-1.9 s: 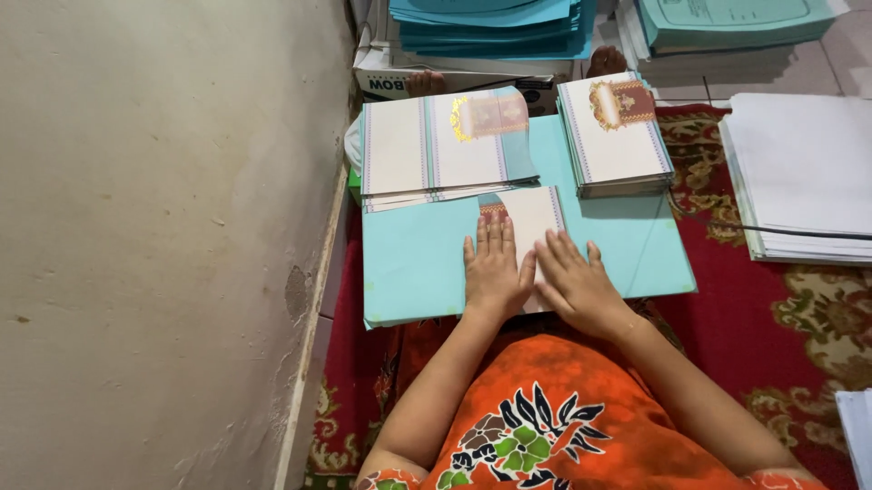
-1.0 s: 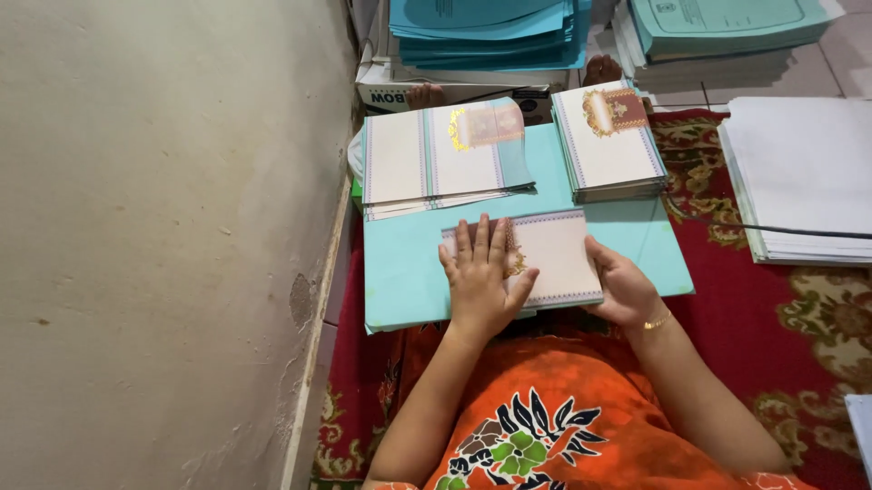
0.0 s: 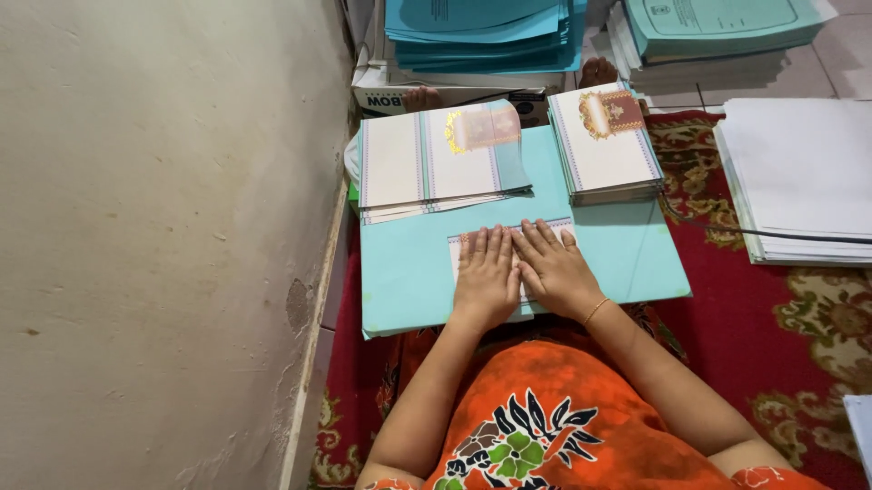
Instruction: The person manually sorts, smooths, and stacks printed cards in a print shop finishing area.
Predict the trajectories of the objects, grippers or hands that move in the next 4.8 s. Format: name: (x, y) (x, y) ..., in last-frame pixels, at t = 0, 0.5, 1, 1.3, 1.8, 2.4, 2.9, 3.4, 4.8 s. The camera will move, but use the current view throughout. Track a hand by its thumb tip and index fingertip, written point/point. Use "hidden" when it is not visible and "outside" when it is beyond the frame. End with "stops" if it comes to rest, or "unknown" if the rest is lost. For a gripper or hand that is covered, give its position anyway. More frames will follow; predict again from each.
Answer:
left hand: (518, 269)/(504, 231) (511, 268)/(494, 232) (505, 263)/(482, 230) (512, 263)/(500, 228) (513, 264)/(502, 228) (507, 256)/(470, 224) (502, 254)/(459, 227) (501, 258)/(463, 227) (540, 298)/(491, 226)
right hand: (520, 266)/(515, 231) (519, 263)/(519, 229) (519, 261)/(528, 227) (515, 262)/(518, 226) (515, 262)/(511, 227) (521, 252)/(537, 216) (521, 249)/(547, 215) (516, 254)/(538, 218) (542, 257)/(535, 215)

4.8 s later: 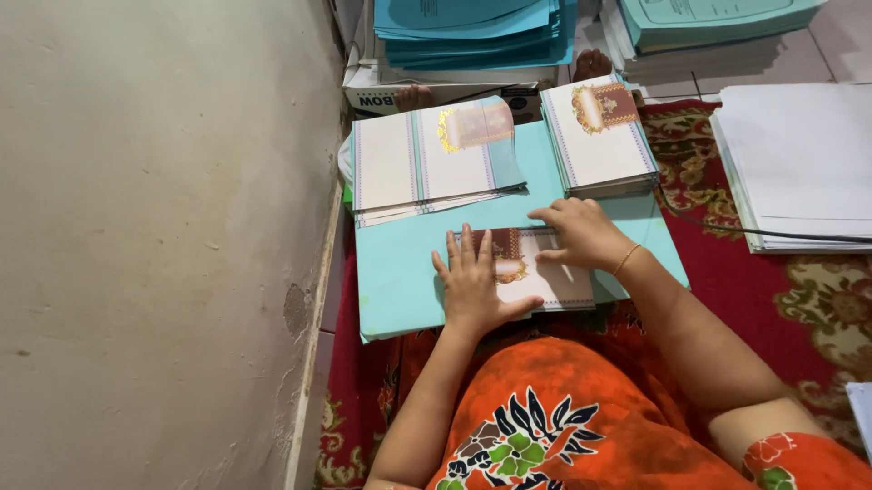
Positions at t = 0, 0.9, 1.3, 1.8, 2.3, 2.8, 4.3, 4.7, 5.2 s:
cream card with gold and maroon ornament: (525, 269) (597, 116) (594, 127) stops
cream card with gold and maroon ornament: (436, 152) (436, 152) (436, 152) (437, 145) (445, 215) (480, 247) (473, 254) stops
left hand: (540, 302)/(488, 231) (584, 194)/(556, 165) (575, 192)/(554, 168) (453, 203)/(437, 166) (451, 253)/(448, 249) (495, 297)/(476, 272) (491, 265)/(464, 233) stops
right hand: (540, 260)/(532, 218) (602, 158)/(650, 113) (599, 161)/(635, 123) (502, 193)/(496, 158) (517, 254)/(502, 217) (550, 284)/(548, 282) (494, 232)/(515, 194) (523, 288)/(533, 242) (508, 265)/(521, 220)

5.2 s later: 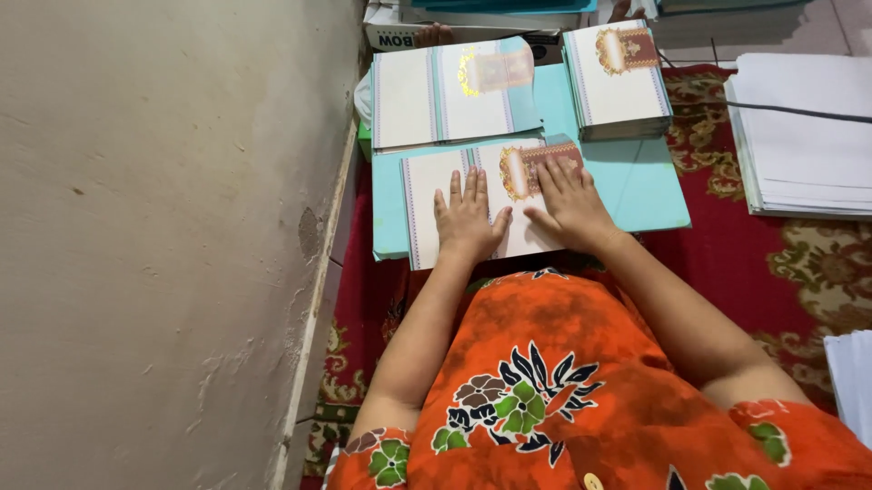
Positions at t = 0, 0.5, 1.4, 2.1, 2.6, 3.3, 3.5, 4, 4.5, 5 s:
left hand: (509, 207)/(482, 174) (509, 207)/(481, 173) (508, 203)/(482, 170) (509, 208)/(481, 172) (510, 211)/(482, 175) (511, 215)/(478, 180) (508, 213)/(477, 181) (526, 196)/(483, 163) (518, 199)/(483, 162) (517, 187)/(474, 159)
right hand: (523, 208)/(539, 166) (518, 176)/(537, 139) (520, 201)/(541, 160) (514, 226)/(536, 158) (538, 285)/(530, 185) (522, 201)/(544, 164) stops

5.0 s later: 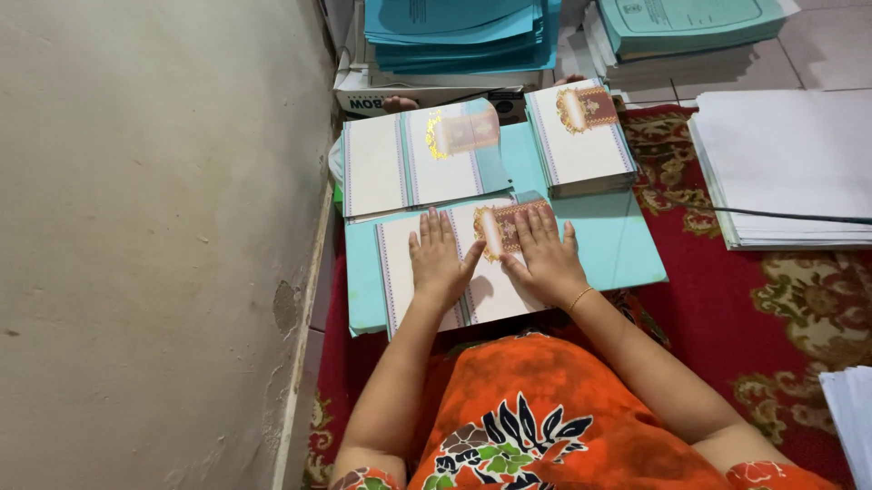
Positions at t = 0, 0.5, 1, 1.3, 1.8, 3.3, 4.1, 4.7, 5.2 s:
left hand: (490, 245)/(447, 217) (502, 253)/(463, 218) (499, 263)/(468, 224) (512, 286)/(478, 243) (487, 266)/(452, 232) (492, 252)/(460, 219) (490, 247)/(453, 218) (499, 264)/(462, 226) (440, 322)/(414, 267)

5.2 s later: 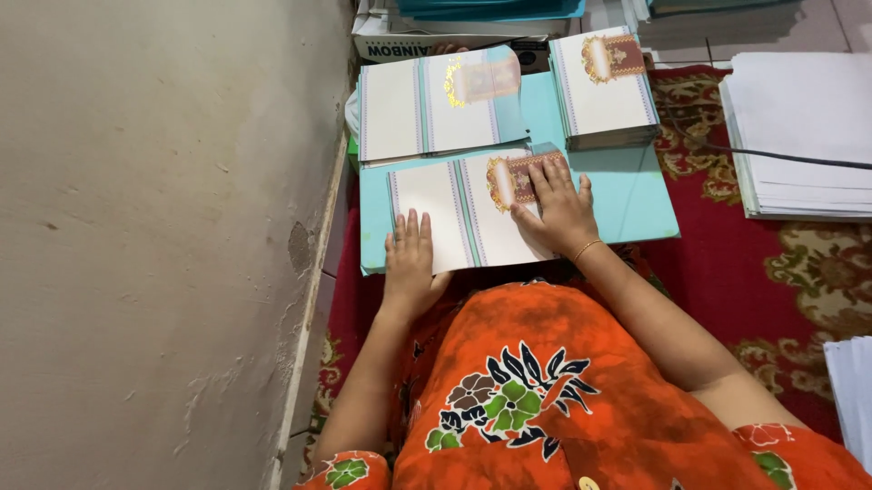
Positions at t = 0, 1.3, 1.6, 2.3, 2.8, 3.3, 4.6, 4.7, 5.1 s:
cream card with gold and maroon ornament: (480, 212) (513, 208) stops
left hand: (449, 271)/(426, 215) (524, 220)/(506, 182) (506, 186)/(479, 157) (519, 211)/(497, 176) (511, 194)/(481, 162) (514, 190)/(482, 159) (519, 206)/(494, 172) (532, 232)/(516, 191) (517, 193)/(489, 158)
right hand: (511, 205)/(530, 166) (527, 198)/(528, 168) stops

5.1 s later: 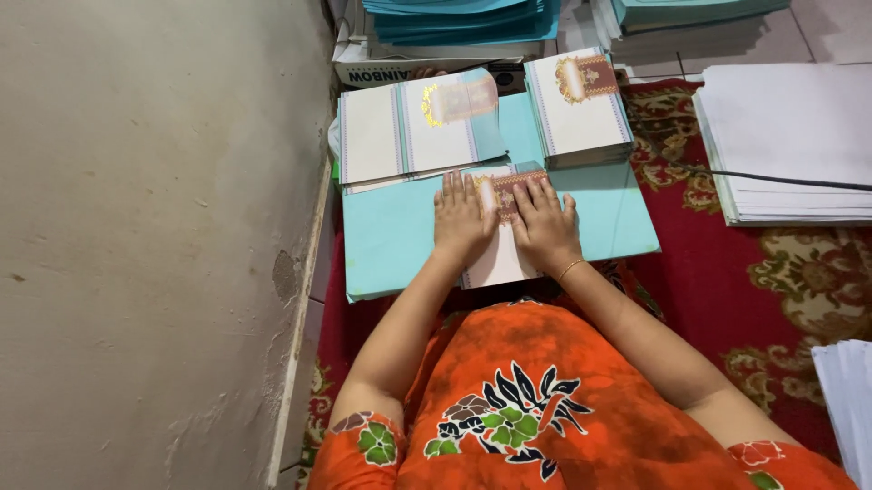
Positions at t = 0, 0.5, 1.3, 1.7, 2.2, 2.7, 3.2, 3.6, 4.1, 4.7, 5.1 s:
cream card with gold and maroon ornament: (500, 226) (500, 225) (495, 192) (494, 220) (508, 218) (503, 221) stops
left hand: (499, 212)/(470, 178) (499, 215)/(471, 183) (513, 252)/(494, 204) (475, 262)/(462, 207) (519, 262)/(481, 217) (519, 229)/(476, 191) (518, 224)/(473, 186) (517, 232)/(473, 191) (529, 266)/(483, 214) (528, 271)/(484, 217) (515, 239)/(476, 196)
right hand: (512, 217)/(513, 188) (513, 216)/(514, 187) (559, 199)/(550, 169) (515, 232)/(501, 206) (503, 223)/(487, 195) (493, 229)/(485, 204) (496, 235)/(490, 216) stops

